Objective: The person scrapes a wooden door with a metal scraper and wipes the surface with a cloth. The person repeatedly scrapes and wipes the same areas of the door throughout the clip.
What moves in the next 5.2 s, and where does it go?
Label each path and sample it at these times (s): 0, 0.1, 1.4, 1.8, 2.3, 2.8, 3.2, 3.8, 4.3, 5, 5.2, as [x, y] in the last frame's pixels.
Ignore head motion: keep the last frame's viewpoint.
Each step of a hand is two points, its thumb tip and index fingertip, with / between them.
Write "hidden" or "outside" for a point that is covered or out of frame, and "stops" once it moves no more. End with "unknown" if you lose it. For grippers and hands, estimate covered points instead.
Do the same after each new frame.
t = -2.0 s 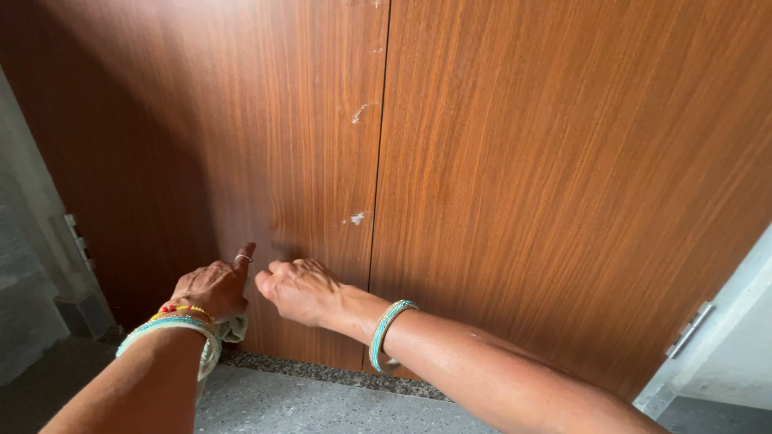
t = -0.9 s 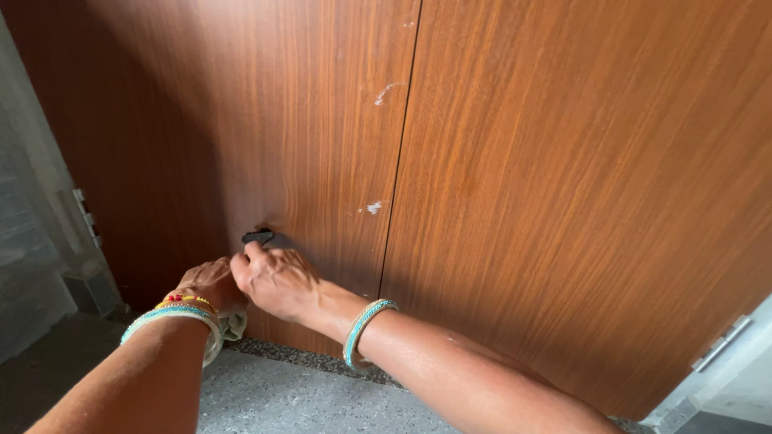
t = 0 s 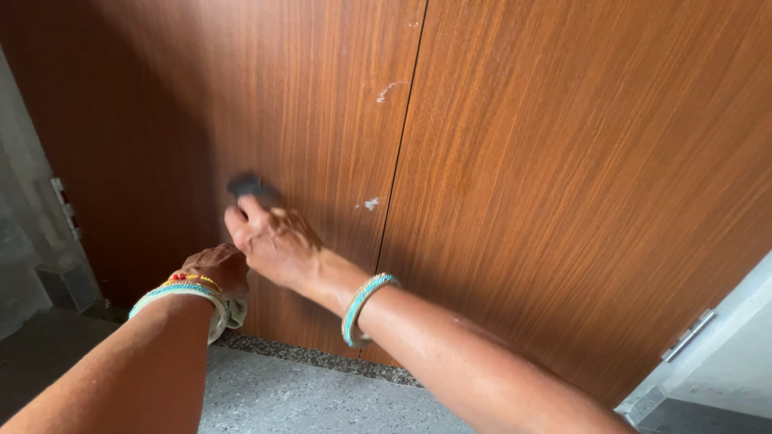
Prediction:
small black brush-like scraper: [245, 188] hidden hidden hidden [268, 183] [301, 196] outside [302, 254] [319, 79] [337, 178] [342, 200]
pale green cloth: [234, 313] [235, 316] [212, 337] [189, 336] [210, 320] [210, 320] [213, 314] [223, 312] [210, 305] [248, 285] [245, 285]
left hand: [234, 289]/[237, 267] [234, 290]/[235, 272] [219, 320]/[222, 285] [202, 314]/[209, 251] [221, 300]/[232, 234] [223, 299]/[236, 233] [226, 290]/[240, 226] [236, 291]/[250, 227] [229, 281]/[242, 215] [267, 264]/[278, 194] [265, 263]/[277, 195]
right hand: [255, 225]/[243, 218] [261, 238]/[250, 236] [261, 263]/[257, 268] [238, 132]/[229, 129] [290, 217]/[276, 215] [329, 184]/[327, 199] [320, 42]/[305, 20] [325, 257]/[317, 265] [347, 70]/[345, 88] [351, 237]/[343, 242] [366, 189]/[368, 207]

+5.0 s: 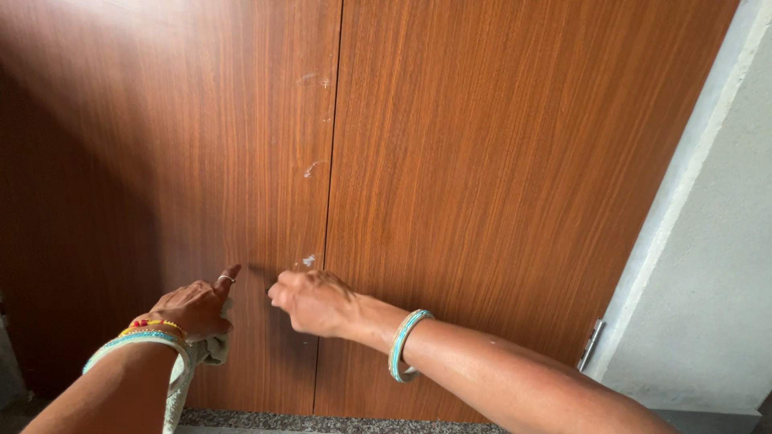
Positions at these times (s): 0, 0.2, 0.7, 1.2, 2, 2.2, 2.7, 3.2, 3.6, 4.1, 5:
small black brush-like scraper: [283, 241] [289, 259] [314, 86] [310, 263] [370, 163] [358, 247] [385, 171] [399, 173] [399, 208] [399, 250] [447, 233]
pale green cloth: [205, 352] [202, 353] [213, 339] [240, 325] [275, 308] [285, 304] [297, 298] [315, 286] [316, 287] [312, 289] [404, 309]
left hand: [223, 328]/[232, 263] [221, 328]/[230, 264] [235, 313]/[245, 244] [263, 301]/[276, 242] [304, 282]/[312, 215] [312, 279]/[323, 216] [326, 268]/[331, 203] [353, 254]/[347, 188] [353, 265]/[353, 198] [355, 253]/[351, 235] [435, 261]/[427, 252]
right hand: [300, 290]/[294, 296] [309, 248]/[312, 262] [317, 117]/[310, 106] [338, 266]/[332, 270] [378, 202]/[371, 198] [378, 269]/[371, 274] [405, 170]/[400, 182] [406, 206]/[400, 200] [398, 272]/[391, 271] [396, 230]/[398, 230] [437, 233]/[439, 236]

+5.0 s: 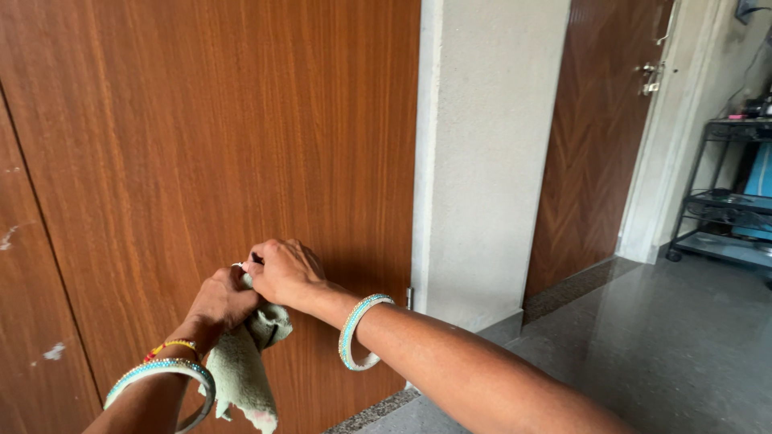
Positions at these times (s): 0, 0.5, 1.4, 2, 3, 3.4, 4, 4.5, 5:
small black brush-like scraper: [257, 259] [265, 232] [309, 237] [291, 224] [315, 184] [332, 171] [356, 152] [382, 201] [356, 298]
pale green cloth: [245, 356] [261, 333] [333, 293] [329, 293] [343, 268] [380, 286] [395, 275] [397, 276] [415, 295]
left hand: [262, 290]/[251, 283] [271, 258]/[272, 266] [306, 210]/[290, 230] [293, 237]/[295, 231] [296, 221]/[308, 212] [342, 280]/[347, 278] [348, 133]/[349, 128] [369, 232]/[378, 218] [351, 287]/[351, 285]
right hand: [246, 264]/[251, 266] [260, 240]/[266, 242] [319, 249]/[320, 256] [316, 255]/[335, 251] [346, 229]/[352, 229] [381, 252]/[382, 251] [396, 242]/[399, 243] [398, 238]/[400, 232] [410, 264]/[413, 259]

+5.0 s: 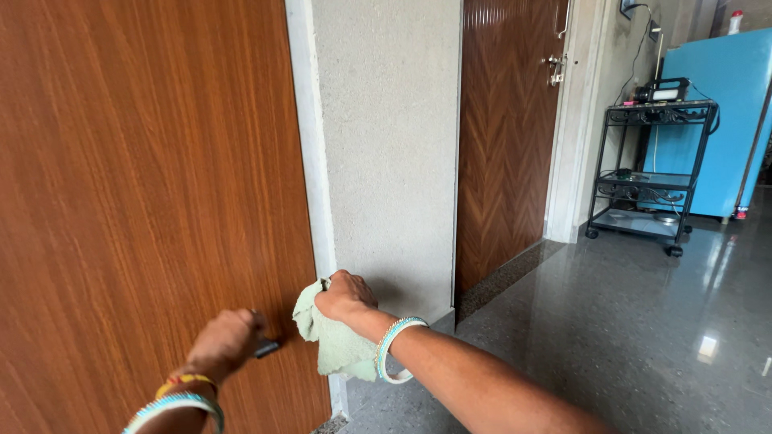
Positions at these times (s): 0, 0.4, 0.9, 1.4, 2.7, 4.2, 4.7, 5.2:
small black brush-like scraper: [265, 348] [218, 250] [149, 149] [207, 363] outside outside outside outside
pale green cloth: [335, 336] [321, 340] [239, 295] [264, 359] [78, 424] outside outside outside
left hand: [258, 336]/[259, 332] [197, 225]/[201, 220] [145, 187]/[155, 161] [169, 386]/[188, 370] outside outside outside outside
right hand: [325, 299]/[332, 289] [311, 301]/[316, 295] [243, 251]/[256, 238] [249, 314]/[252, 307] [74, 358]/[81, 338] outside outside outside

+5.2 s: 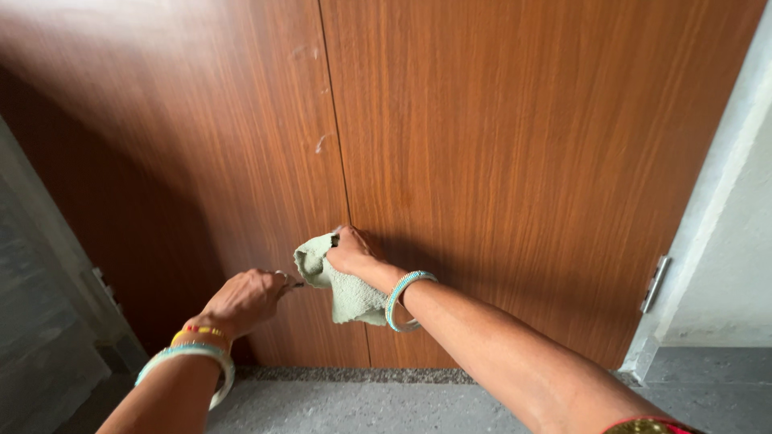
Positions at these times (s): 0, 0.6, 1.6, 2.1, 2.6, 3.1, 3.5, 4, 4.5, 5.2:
small black brush-like scraper: [296, 285] [194, 144] [209, 336] [244, 316] [255, 301] [187, 248] [124, 98] [215, 238] [201, 238] [183, 237]
pale green cloth: [345, 287] [325, 293] [305, 327] [171, 324] [156, 325] [110, 344] [140, 316] [197, 317] [174, 315] [175, 337]
left hand: [278, 284]/[287, 277] [178, 127]/[185, 133] [202, 308]/[207, 295] [190, 280]/[190, 269] [152, 268]/[157, 271] [80, 278]/[85, 272] [79, 257]/[99, 258] [168, 253]/[160, 261] [153, 249]/[148, 255] [147, 280]/[134, 275]
right hand: [336, 250]/[334, 237] [307, 258]/[297, 253] [284, 292]/[284, 280] [187, 254]/[183, 273] [168, 287]/[177, 274] [127, 190]/[156, 205] [118, 110]/[113, 105] [198, 258]/[197, 254] [171, 146]/[173, 159] [171, 273]/[171, 265]

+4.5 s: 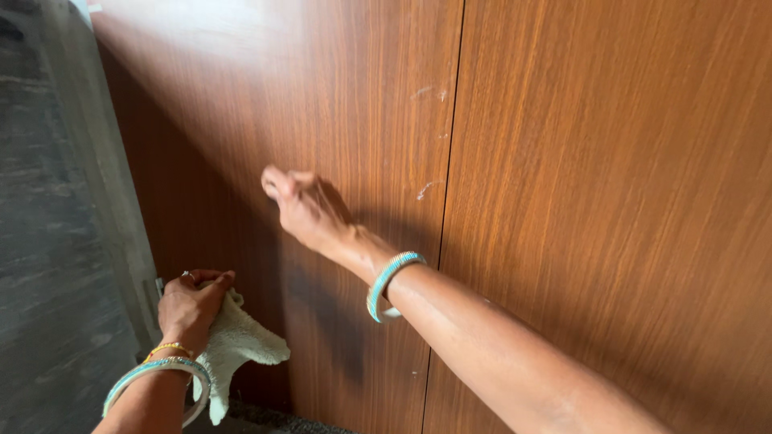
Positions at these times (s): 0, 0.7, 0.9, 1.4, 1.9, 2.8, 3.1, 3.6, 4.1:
small black brush-like scraper: [280, 274] [261, 269] [258, 261] [252, 241] [245, 220] [251, 124] [253, 82] [255, 293] [277, 278]
pale green cloth: [233, 347] [225, 368] [218, 383] [203, 371] [186, 387] [194, 400] [197, 397] [217, 410] [218, 417]
left hand: [230, 275]/[223, 279] [215, 303]/[203, 294] [205, 319]/[193, 314] [204, 315]/[179, 314] [168, 330]/[157, 316] [180, 334]/[171, 324] [185, 335]/[172, 321] [210, 348]/[198, 336] [219, 346]/[209, 335]
right hand: [279, 182]/[277, 194] [243, 304]/[243, 296] [271, 317]/[266, 322] [258, 148]/[241, 153] [246, 273]/[242, 260] [249, 181]/[235, 174] [255, 123]/[237, 119] [253, 318]/[251, 324] [281, 249]/[283, 244]

